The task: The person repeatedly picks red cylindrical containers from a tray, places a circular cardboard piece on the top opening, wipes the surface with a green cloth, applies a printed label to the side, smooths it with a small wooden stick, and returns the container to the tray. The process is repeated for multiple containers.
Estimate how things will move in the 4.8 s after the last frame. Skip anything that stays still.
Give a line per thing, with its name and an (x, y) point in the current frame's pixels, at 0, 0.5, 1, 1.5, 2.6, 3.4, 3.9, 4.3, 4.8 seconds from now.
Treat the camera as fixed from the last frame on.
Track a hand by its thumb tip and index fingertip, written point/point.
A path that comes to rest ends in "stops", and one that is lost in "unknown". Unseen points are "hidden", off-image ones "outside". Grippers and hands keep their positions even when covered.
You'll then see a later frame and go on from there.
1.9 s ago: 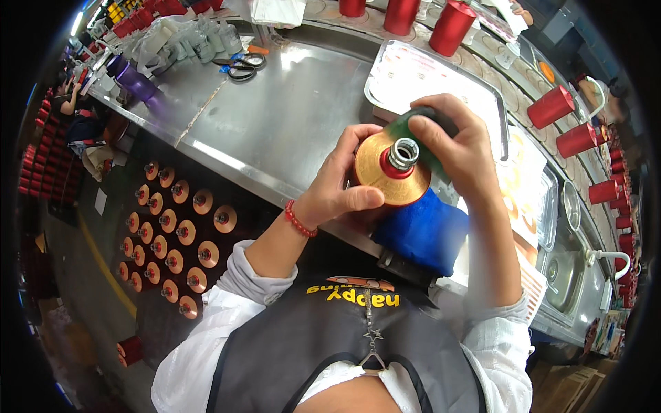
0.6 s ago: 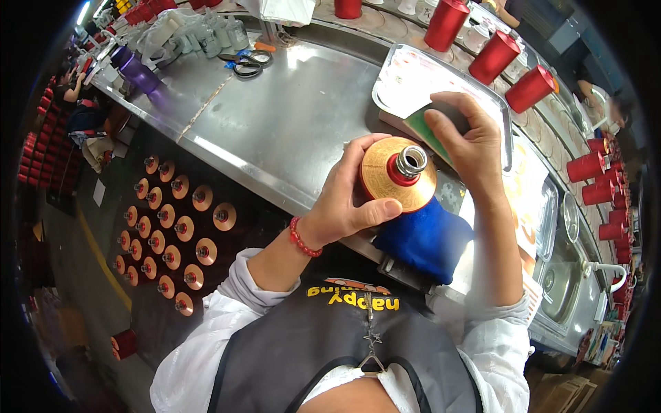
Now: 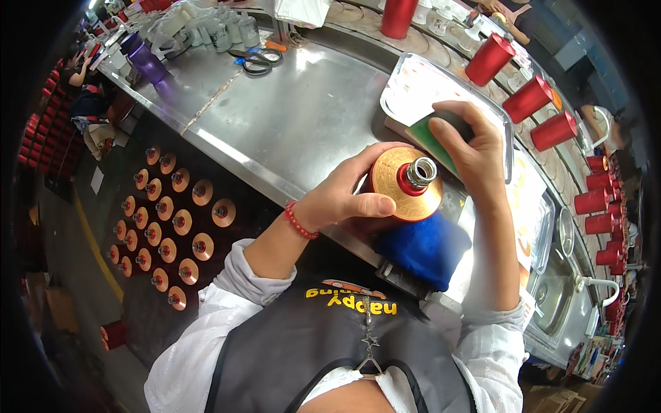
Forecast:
green scraper with dark grip: (438, 134) (422, 133) (397, 119) (400, 125) (389, 249) (447, 201) (435, 146) (378, 114) hidden
left hand: (396, 205)/(404, 147) (401, 206)/(397, 145) (398, 202)/(406, 143) (395, 201)/(394, 144) (406, 228)/(382, 145) (413, 222)/(372, 152) (411, 232)/(378, 154) (404, 236)/(377, 156) (388, 235)/(369, 153)
right hand: (431, 124)/(433, 111) (414, 122)/(413, 109) (386, 114)/(384, 99) (387, 119)/(381, 105) (396, 258)/(398, 248) (443, 197)/(451, 192) (426, 139)/(425, 133) (370, 110)/(375, 102) (448, 217)/(439, 183)

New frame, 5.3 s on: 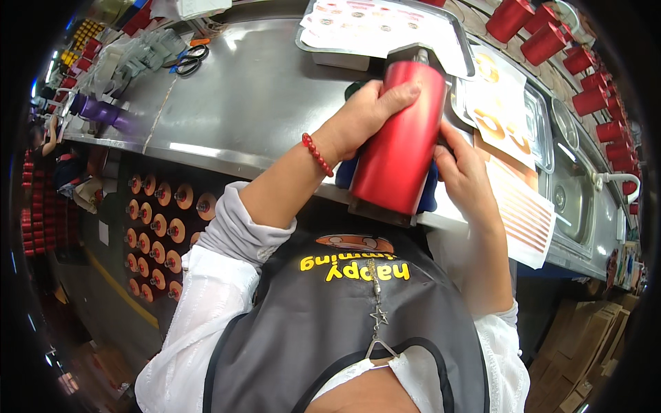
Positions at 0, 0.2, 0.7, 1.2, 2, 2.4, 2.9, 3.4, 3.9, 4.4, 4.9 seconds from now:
red bottle with gold shoulder: (400, 137) (405, 136) (404, 132) (402, 130) (408, 126) (408, 123) (408, 116) (407, 123) (407, 119) stops
printed 1698 decal label: hidden hidden hidden hidden hidden (456, 51) (432, 9) (431, 13) (484, 78) (421, 118) (413, 123)
left hand: (414, 88)/(414, 104) (426, 94)/(406, 93) (421, 94)/(400, 86) (416, 95)/(399, 89) (424, 88)/(393, 78) (410, 94)/(382, 73) (399, 125)/(377, 86) (396, 207)/(383, 110) (397, 188)/(380, 102) (412, 179)/(377, 90) (406, 136)/(402, 79)
right hand: (440, 148)/(432, 121) (445, 141)/(436, 113) (456, 44)/(441, 34) (465, 59)/(443, 49) (464, 46)/(464, 40) (471, 38)/(474, 39) outside (444, 1)/outside (542, 36)/(548, 37) (425, 72)/(435, 66) (433, 101)/(433, 72)

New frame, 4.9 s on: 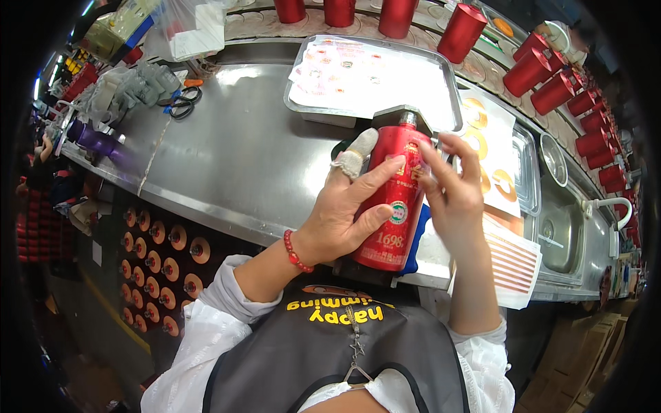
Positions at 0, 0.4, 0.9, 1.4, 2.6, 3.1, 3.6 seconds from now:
left hand: (392, 216)/(391, 156) (405, 199)/(411, 146) (401, 206)/(409, 156) (401, 203)/(405, 147) (378, 241)/(396, 154) (398, 158)/(387, 125) (394, 148)/(386, 127)
right hand: (421, 175)/(422, 146) (413, 179)/(422, 140) (407, 197)/(414, 155) (407, 190)/(418, 148) (405, 215)/(424, 164) (412, 176)/(435, 145) (413, 177)/(435, 146)

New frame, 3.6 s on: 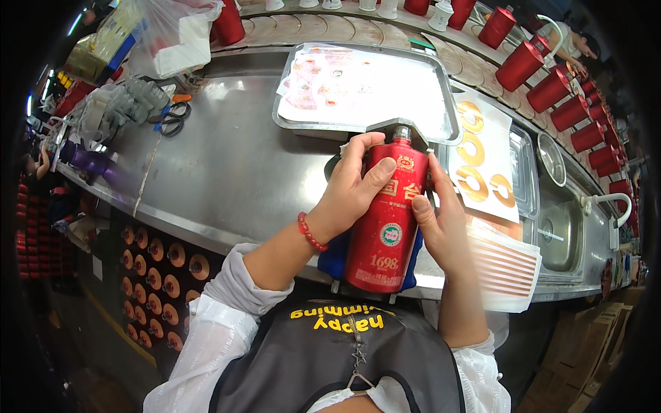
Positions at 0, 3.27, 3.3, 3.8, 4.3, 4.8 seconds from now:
green scraper with dark grip: hidden (435, 236) (420, 243) (431, 268) (451, 211) (450, 178)
green scraper with dark grip: (332, 168) (350, 215) (368, 228) (330, 244) (337, 185) (349, 179)
left hand: (389, 167)/(379, 142) (356, 216)/(355, 195) (360, 223)/(358, 201) (342, 245)/(341, 224) (358, 185)/(355, 165) (354, 176)/(352, 159)
right hand: (409, 197)/(431, 160) (438, 224)/(442, 205) (430, 229)/(436, 211) (427, 256)/(434, 237) (441, 196)/(447, 178) (442, 171)/(447, 157)

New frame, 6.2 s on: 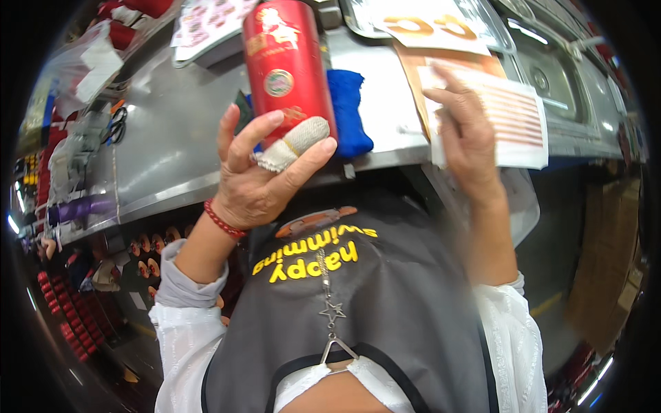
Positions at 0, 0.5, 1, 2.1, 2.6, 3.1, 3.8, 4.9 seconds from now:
thin gold decal strip: hidden hidden (470, 151) (304, 149) (318, 146) stops
left hand: (297, 158)/(324, 142) (309, 150)/(244, 82) (316, 156)/(257, 76) (246, 144)/(277, 157) (282, 150)/(279, 156) stops
right hand: (447, 119)/(433, 100) (489, 152)/(485, 141) (455, 154)/(461, 151) (333, 139)/(355, 135) (342, 135)/(363, 139) (332, 143)/(363, 137) stops

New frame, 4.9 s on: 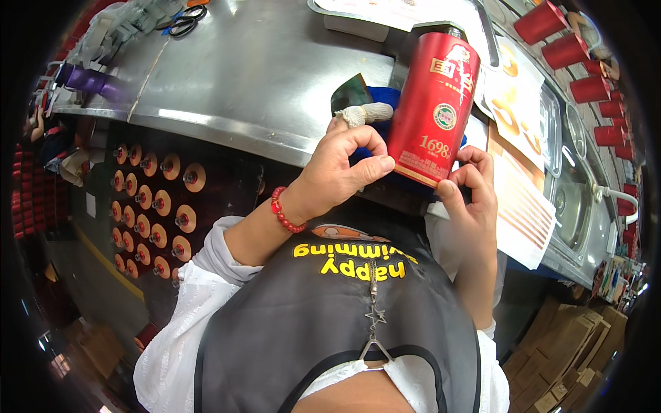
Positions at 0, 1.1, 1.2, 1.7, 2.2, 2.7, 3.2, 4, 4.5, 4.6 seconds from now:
printed 1698 decal label: (446, 105) (446, 105) (447, 104) (445, 104) (447, 106) (444, 104) (444, 105) (431, 99) stops
thin gold decal strip: (416, 177) (420, 174) (425, 176) (424, 178) (444, 191) (429, 183) (428, 182) (426, 182) (432, 183) (433, 184)
left hand: (391, 166)/(380, 162) (361, 157)/(363, 142) (367, 177)/(386, 151) (376, 192)/(398, 177) (411, 193)/(429, 197) (385, 190)/(399, 200) (415, 196)/(444, 195) (373, 170)/(399, 166) (383, 191)/(407, 196) (390, 189)/(414, 192)
right hand: (435, 182)/(450, 189) (444, 183)/(458, 192) (445, 183)/(459, 192) (449, 176)/(450, 188) (447, 181)/(444, 188) (446, 197)/(453, 197) (456, 199)/(459, 203) (460, 196)/(462, 203) stops

